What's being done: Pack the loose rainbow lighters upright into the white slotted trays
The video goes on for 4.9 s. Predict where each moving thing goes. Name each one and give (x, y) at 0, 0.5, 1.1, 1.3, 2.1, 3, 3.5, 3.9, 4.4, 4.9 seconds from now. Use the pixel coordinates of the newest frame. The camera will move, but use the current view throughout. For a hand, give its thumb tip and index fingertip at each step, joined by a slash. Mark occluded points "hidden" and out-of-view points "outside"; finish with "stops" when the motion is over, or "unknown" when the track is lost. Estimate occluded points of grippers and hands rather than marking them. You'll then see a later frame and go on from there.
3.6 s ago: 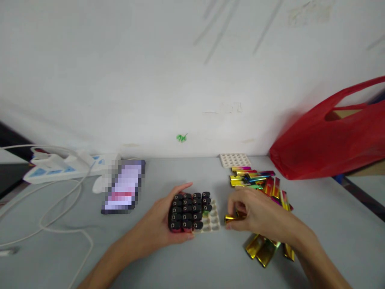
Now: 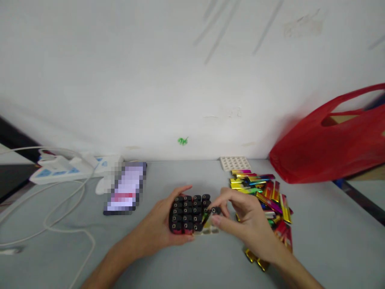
gold metallic lighter: (209, 217) (209, 220) (220, 229) (231, 248) (224, 260) (227, 222) (216, 222) (213, 219) (209, 218) (208, 218)
right hand: (209, 219)/(210, 212) (207, 224)/(209, 218) (210, 209)/(211, 210) (211, 214)/(220, 217) (222, 279)/(225, 258) (223, 224)/(224, 222) (218, 224)/(213, 217) (217, 226)/(212, 214) (212, 223)/(213, 212) (255, 191)/(257, 187)

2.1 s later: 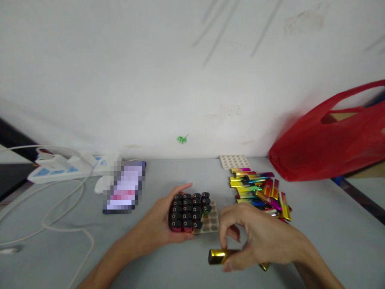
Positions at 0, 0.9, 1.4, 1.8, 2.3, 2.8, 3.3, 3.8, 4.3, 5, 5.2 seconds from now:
gold metallic lighter: (224, 257) (226, 220) (215, 220) (212, 217) (208, 216) stops
magenta and gold lighter: hidden hidden hidden hidden hidden hidden (262, 192) (257, 173) (239, 189) (238, 203) (238, 202)
right hand: (222, 275)/(225, 255) (222, 222)/(224, 219) (218, 222)/(213, 215) (216, 223)/(212, 212) (212, 221)/(213, 210) (255, 189)/(257, 185) (256, 188)/(261, 191) (260, 176)/(253, 177) (232, 194)/(231, 193) (232, 191)/(241, 215) (234, 192)/(241, 215)

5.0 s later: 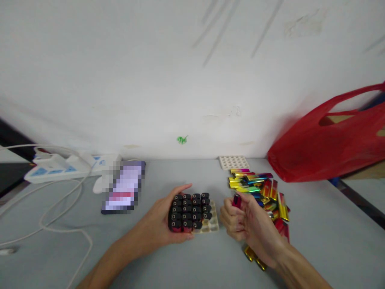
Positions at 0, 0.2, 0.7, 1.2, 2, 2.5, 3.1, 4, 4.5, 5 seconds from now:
magenta and gold lighter: (237, 203) (237, 203) (238, 202) (234, 201) (210, 229) (208, 224) stops
blue and gold lighter: hidden hidden hidden hidden hidden hidden hidden (250, 193) (246, 186) (243, 174)
right hand: (232, 191)/(241, 215) (233, 192)/(240, 215) (235, 189)/(242, 214) (233, 188)/(227, 206) (210, 237)/(210, 231) (219, 214)/(218, 213) (245, 194)/(240, 190) (241, 192)/(239, 191) (247, 179)/(249, 177) (250, 176)/(246, 171)

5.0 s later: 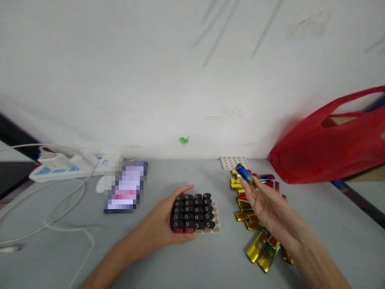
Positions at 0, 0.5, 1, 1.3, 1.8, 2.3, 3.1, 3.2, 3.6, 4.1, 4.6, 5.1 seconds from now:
blue and gold lighter: (245, 175) (250, 181) (245, 185) (242, 191) (250, 197) (248, 198) (228, 198) (224, 199) (221, 199) (215, 199) stops
blue and gold lighter: hidden hidden hidden hidden hidden hidden hidden hidden hidden hidden (244, 199) (250, 185)
right hand: (252, 177)/(248, 172) (249, 179)/(243, 173) (248, 180)/(236, 185) (238, 193)/(236, 196) (247, 187)/(255, 211) (248, 185)/(255, 213) (226, 198)/(219, 190) (225, 199)/(220, 189) (222, 203)/(216, 194) (226, 203)/(222, 185) (243, 202)/(241, 199) (241, 184)/(248, 187)

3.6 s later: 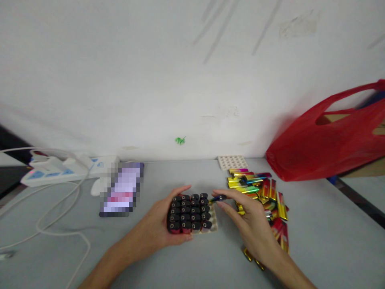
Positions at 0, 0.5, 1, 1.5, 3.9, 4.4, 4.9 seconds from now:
blue and gold lighter: hidden hidden (241, 198) (246, 184) (242, 195) stops
right hand: (219, 202)/(213, 193) (223, 202)/(219, 185) (240, 201)/(238, 198) (238, 183)/(245, 186) (239, 194)/(235, 198) (239, 195)/(236, 199) (247, 180)/(240, 204)

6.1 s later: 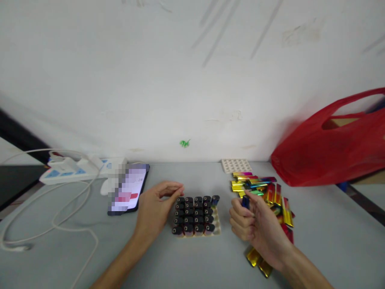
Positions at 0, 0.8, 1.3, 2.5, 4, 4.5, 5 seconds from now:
blue and gold lighter: (245, 205) (243, 203) (224, 210) (219, 207) (216, 206) stops
blue, green and gold lighter: (259, 185) (259, 185) (259, 185) (259, 185) (253, 187) (241, 199) (238, 205)
left hand: (185, 187)/(183, 188) (186, 187)/(179, 185) (184, 188)/(181, 184) (181, 183)/(177, 185) (181, 185)/(177, 182) stops
right hand: (245, 191)/(251, 217) (245, 187)/(237, 207) (223, 210)/(216, 203) (222, 211)/(222, 200) (253, 187)/(246, 180) (243, 186)/(238, 191) (239, 189)/(232, 214)

